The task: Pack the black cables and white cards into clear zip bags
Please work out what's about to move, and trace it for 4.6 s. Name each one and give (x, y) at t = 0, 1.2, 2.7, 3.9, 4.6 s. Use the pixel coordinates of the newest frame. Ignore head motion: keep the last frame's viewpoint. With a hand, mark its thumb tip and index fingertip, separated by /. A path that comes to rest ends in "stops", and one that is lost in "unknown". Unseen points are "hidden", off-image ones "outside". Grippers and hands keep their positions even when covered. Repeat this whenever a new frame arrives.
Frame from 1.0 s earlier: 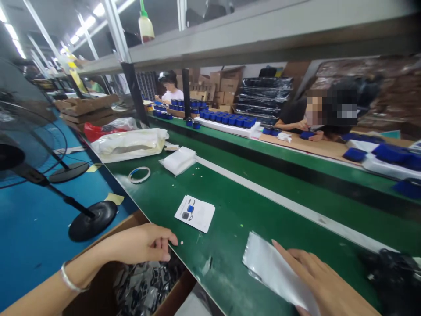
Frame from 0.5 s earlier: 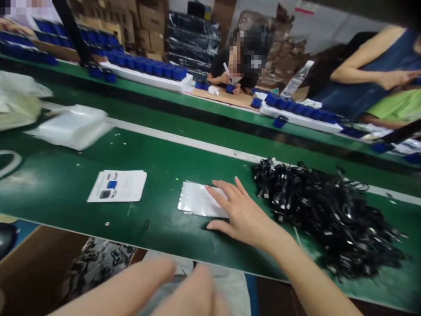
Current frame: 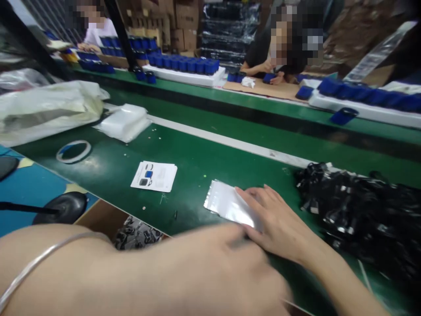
stack of clear zip bags: (232, 205) (246, 209) stops
bundle of white instruction cards: (154, 176) (148, 175) (213, 261) (224, 249) (232, 280)
left hand: (212, 286)/(224, 272) (132, 165)/(149, 161) (200, 259)/(212, 264) (205, 225)/(212, 219) (220, 249)/(227, 246)
right hand: (245, 219)/(236, 190) (173, 183)/(176, 148) (239, 266)/(252, 222) (237, 257)/(229, 250) (267, 289)/(249, 278)

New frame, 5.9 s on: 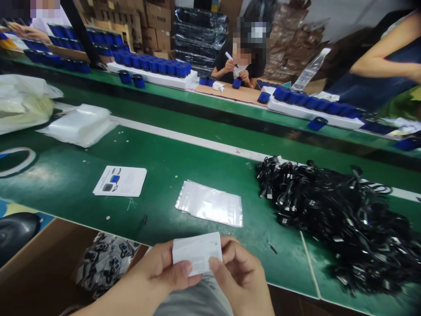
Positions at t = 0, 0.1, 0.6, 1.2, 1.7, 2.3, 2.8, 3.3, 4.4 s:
bundle of white instruction cards: (197, 253) (197, 250) (198, 250) (196, 252) (205, 239) (222, 177) (221, 171) (228, 174) (225, 173)
left hand: (199, 256)/(207, 244) (199, 252)/(207, 243) (201, 260)/(199, 274) (194, 247)/(194, 267) (196, 246)/(198, 258) (207, 178)/(216, 171) (212, 185)/(214, 160) (223, 188)/(226, 148) (200, 188)/(199, 194)
right hand: (213, 255)/(223, 275) (214, 254)/(220, 262) (211, 254)/(214, 278) (207, 253)/(206, 274) (212, 245)/(211, 271) (229, 180)/(225, 169) (232, 176)/(229, 163) (240, 192)/(238, 173) (220, 224)/(229, 204)

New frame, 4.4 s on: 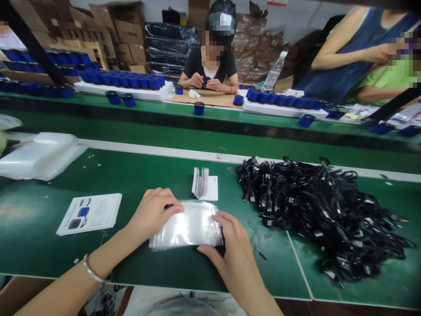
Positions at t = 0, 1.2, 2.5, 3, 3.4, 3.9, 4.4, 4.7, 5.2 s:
clear zip bag: (186, 228) (193, 260) (198, 264) (203, 252) (205, 257) (204, 261) (200, 254) (191, 247) (190, 252)
left hand: (181, 206)/(180, 211) (191, 270)/(193, 286) (187, 274)/(197, 254) (194, 262)/(202, 259) (202, 267)/(205, 288) (203, 268)/(195, 301) (197, 264)/(203, 279) (196, 264)/(192, 286) (174, 265)/(171, 284)
right hand: (206, 240)/(212, 217) (185, 276)/(198, 295) (204, 261)/(201, 276) (203, 263)/(210, 286) (201, 271)/(212, 293) (200, 276)/(207, 294) (209, 276)/(199, 260) (209, 274)/(193, 258) (207, 246)/(202, 257)

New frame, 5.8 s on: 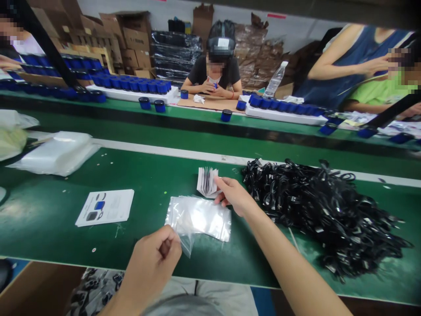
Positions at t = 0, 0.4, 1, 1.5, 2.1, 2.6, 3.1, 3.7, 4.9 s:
clear zip bag: (185, 233) (182, 198) (182, 203) (171, 191) (200, 213) (190, 240) (184, 224) (176, 219) (187, 232)
folded white instruction card: (216, 184) (191, 250) (194, 269) (181, 262) (209, 252) (195, 243) (181, 223) (173, 218) (183, 227)
coiled black cable: hidden hidden hidden hidden hidden hidden hidden (250, 187) (200, 245)
left hand: (177, 237)/(170, 257) (174, 215)/(174, 230) (175, 218)/(179, 227) (163, 217)/(170, 230) (193, 233)/(192, 248) (195, 271)/(202, 278) (193, 247)/(199, 254) (195, 236)/(195, 248) (194, 254)/(198, 263)
right hand: (213, 177)/(213, 186) (205, 254)/(201, 267) (197, 256)/(197, 246) (186, 271)/(212, 237) (211, 255)/(202, 251) (214, 245)/(217, 242) (198, 231)/(196, 241) (245, 193)/(245, 194) (211, 259)/(205, 247)

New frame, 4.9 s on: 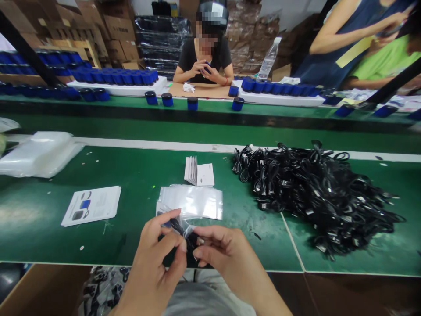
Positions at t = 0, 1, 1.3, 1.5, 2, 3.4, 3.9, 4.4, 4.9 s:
clear zip bag: (172, 225) (188, 247) (187, 254) (193, 259) (194, 261) hidden hidden hidden hidden
folded white instruction card: (168, 220) (186, 249) (185, 259) (192, 264) (193, 266) hidden hidden hidden hidden
coiled black cable: (185, 236) (187, 247) (186, 254) (192, 259) (194, 261) hidden hidden hidden hidden
clear zip bag: hidden hidden hidden hidden hidden (173, 223) (163, 244) (172, 235) (184, 233)
left hand: (180, 246)/(185, 254) (192, 247)/(193, 246) (182, 231)/(185, 241) (182, 233)/(182, 247) (191, 244)/(190, 258) (121, 258)/(143, 235) (170, 241)/(174, 235) (156, 238)/(156, 224) (179, 246)/(187, 249)
right hand: (195, 250)/(190, 238) (201, 249)/(200, 234) (205, 240)/(207, 256) (211, 240)/(218, 260) (207, 244)/(207, 259) (183, 236)/(173, 232) (197, 240)/(194, 217) (191, 240)/(191, 252) (179, 248)/(187, 262)

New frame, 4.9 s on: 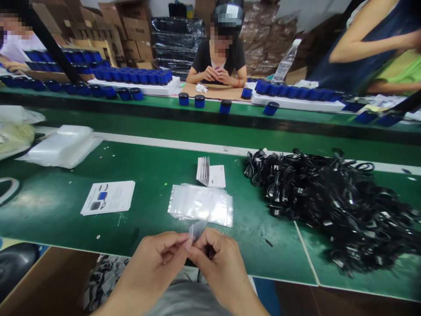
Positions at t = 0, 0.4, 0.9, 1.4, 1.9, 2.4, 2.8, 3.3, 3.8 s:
clear zip bag: (196, 232) (195, 232) (183, 224) (190, 224) (179, 216) (173, 197) (168, 188) (191, 231) (182, 234)
folded white instruction card: hidden hidden hidden hidden (215, 173) (182, 252) (196, 240) (201, 250) (186, 236)
left hand: (192, 244)/(198, 248) (191, 245)/(191, 261) (192, 238)/(189, 254) (180, 239)/(176, 252) (179, 230)/(175, 243) (169, 213)/(170, 227) (165, 211)/(168, 222) (187, 236)/(185, 254) (192, 259)/(196, 268)
right hand: (191, 246)/(199, 260) (191, 252)/(197, 264) (201, 241)/(191, 245) (206, 216)/(206, 231) (220, 175)/(221, 180) (192, 253)/(195, 265) (186, 252)/(183, 260) (203, 251)/(196, 259) (195, 235)/(191, 236)

